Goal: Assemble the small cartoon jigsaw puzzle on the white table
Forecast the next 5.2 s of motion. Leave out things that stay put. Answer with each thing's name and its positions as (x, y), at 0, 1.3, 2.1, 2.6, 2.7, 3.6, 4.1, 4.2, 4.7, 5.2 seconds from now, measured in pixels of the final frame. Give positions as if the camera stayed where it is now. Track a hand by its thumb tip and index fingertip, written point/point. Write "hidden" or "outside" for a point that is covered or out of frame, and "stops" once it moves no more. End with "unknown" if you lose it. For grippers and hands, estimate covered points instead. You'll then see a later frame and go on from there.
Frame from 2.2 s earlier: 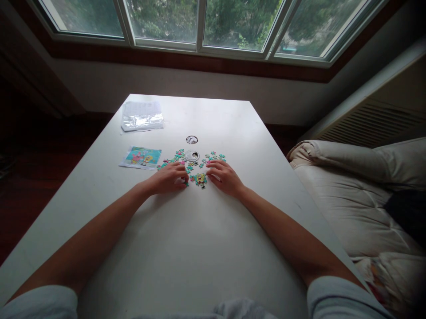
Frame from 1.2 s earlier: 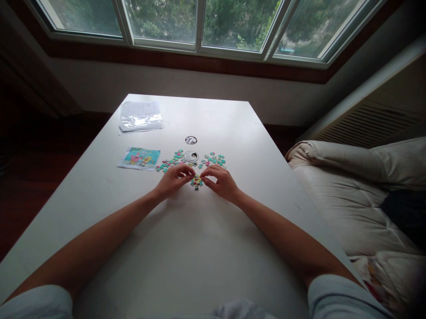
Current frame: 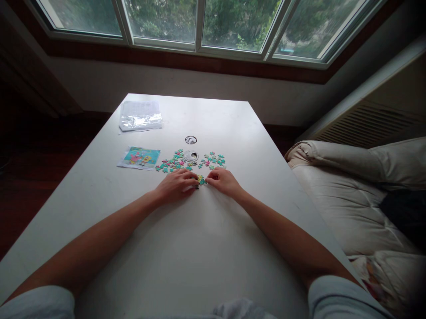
left hand: (194, 189)/(200, 186) (198, 193)/(204, 183) (199, 195)/(207, 185) (188, 174)/(190, 175) (187, 173)/(189, 175) (187, 174)/(190, 175) (186, 174)/(188, 175) (186, 173)/(187, 174) (188, 174)/(190, 176) (187, 174)/(190, 171)
right hand: (206, 179)/(208, 182) (221, 164)/(220, 165) (223, 165)/(221, 164) (222, 164)/(223, 166) (223, 164)/(223, 166) (221, 165)/(221, 165) (225, 162)/(221, 162) stops

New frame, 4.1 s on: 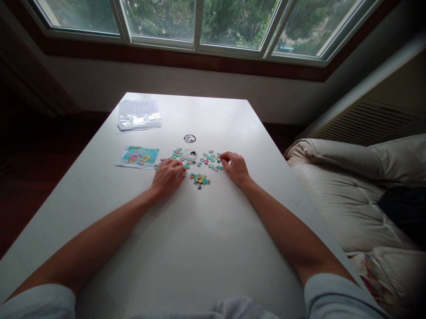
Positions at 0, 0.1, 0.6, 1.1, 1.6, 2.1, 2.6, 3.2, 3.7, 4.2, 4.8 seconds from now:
cartoon reference picture sheet: (138, 157) (138, 157) (138, 157) (138, 157) (138, 157) (138, 157) (138, 157) (131, 155) stops
left hand: (185, 172)/(187, 173) (184, 172)/(186, 173) (187, 173)/(188, 174) (186, 173)/(189, 170) (178, 165)/(178, 154) (181, 165)/(180, 155) (180, 164)/(179, 154) (154, 148)/(159, 146) (171, 160)/(175, 159) (190, 172)/(197, 168) (186, 172)/(189, 169)
right hand: (224, 161)/(220, 160) (225, 159)/(222, 158) (224, 160)/(222, 159) (224, 159)/(222, 160) (217, 162)/(216, 152) (212, 167)/(208, 158) (210, 171)/(205, 161) (209, 173)/(205, 163) (209, 173)/(205, 162) stops

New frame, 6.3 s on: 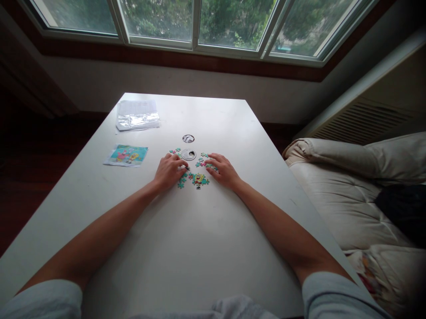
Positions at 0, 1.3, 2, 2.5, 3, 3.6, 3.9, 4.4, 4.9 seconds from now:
left hand: (186, 169)/(188, 167) (191, 183)/(194, 184) (195, 188)/(197, 188) (195, 196)/(196, 190) (198, 199)/(197, 191) (199, 199)/(200, 188) (200, 201)/(201, 187) (201, 204)/(201, 193) (168, 173)/(166, 176)
right hand: (207, 169)/(204, 164) (206, 171)/(202, 168) (205, 175)/(201, 173) (202, 182)/(199, 177) stops

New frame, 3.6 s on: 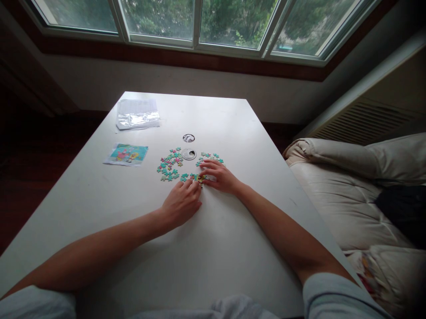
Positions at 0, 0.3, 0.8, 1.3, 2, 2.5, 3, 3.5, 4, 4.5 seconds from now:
left hand: (199, 200)/(200, 189) (201, 202)/(201, 188) (202, 205)/(201, 194) (168, 174)/(167, 176) (171, 175)/(171, 175) (171, 175)/(174, 175) (174, 175)/(174, 176) (175, 174)/(174, 176) (175, 173)/(176, 174) (190, 174)/(193, 165)
right hand: (203, 182)/(200, 178) (203, 181)/(201, 178) (204, 180)/(202, 178) (205, 181)/(202, 178) (211, 170)/(207, 170) (211, 171)/(207, 171) (210, 171)/(207, 172) (210, 171)/(207, 171) (210, 171)/(206, 172) (202, 174)/(199, 170)

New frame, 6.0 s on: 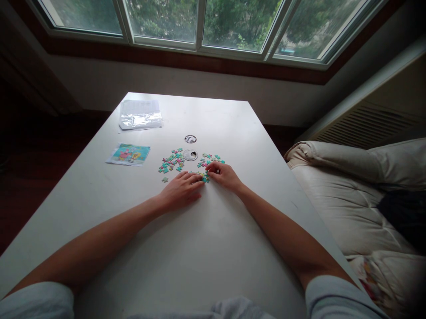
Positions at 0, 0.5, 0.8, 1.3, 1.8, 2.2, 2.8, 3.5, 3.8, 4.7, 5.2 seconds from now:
left hand: (200, 195)/(206, 186) (200, 194)/(206, 186) (199, 194)/(205, 186) (199, 194)/(206, 186) (184, 178)/(184, 172) (183, 174)/(186, 167) (185, 174)/(186, 176) (180, 170)/(184, 169) (180, 170)/(182, 170) (185, 179)/(184, 173) (183, 175)/(186, 175)
right hand: (209, 174)/(206, 172) (207, 174)/(205, 173) (207, 174)/(205, 173) (206, 174)/(205, 173) (214, 168)/(212, 169) (214, 168)/(211, 169) (213, 168)/(211, 170) (213, 168)/(211, 170) (213, 168)/(211, 170) (211, 169)/(209, 169) (226, 160)/(221, 160)

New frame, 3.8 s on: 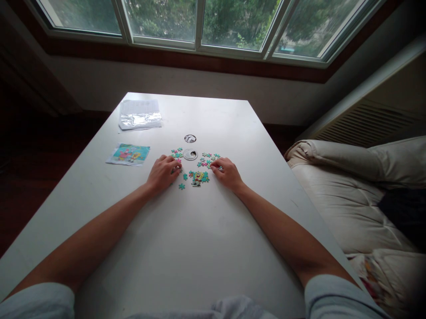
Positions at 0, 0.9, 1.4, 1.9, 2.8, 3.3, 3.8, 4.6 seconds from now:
left hand: (180, 169)/(182, 169) (184, 178)/(184, 173) (183, 175)/(185, 175) (185, 175)/(186, 176) (197, 194)/(202, 186) stops
right hand: (213, 167)/(211, 169) (211, 168)/(209, 168) (226, 159)/(221, 159) (224, 161)/(219, 161) (204, 159)/(205, 160) (199, 158)/(201, 158) (200, 158)/(200, 158) (203, 158)/(201, 158)

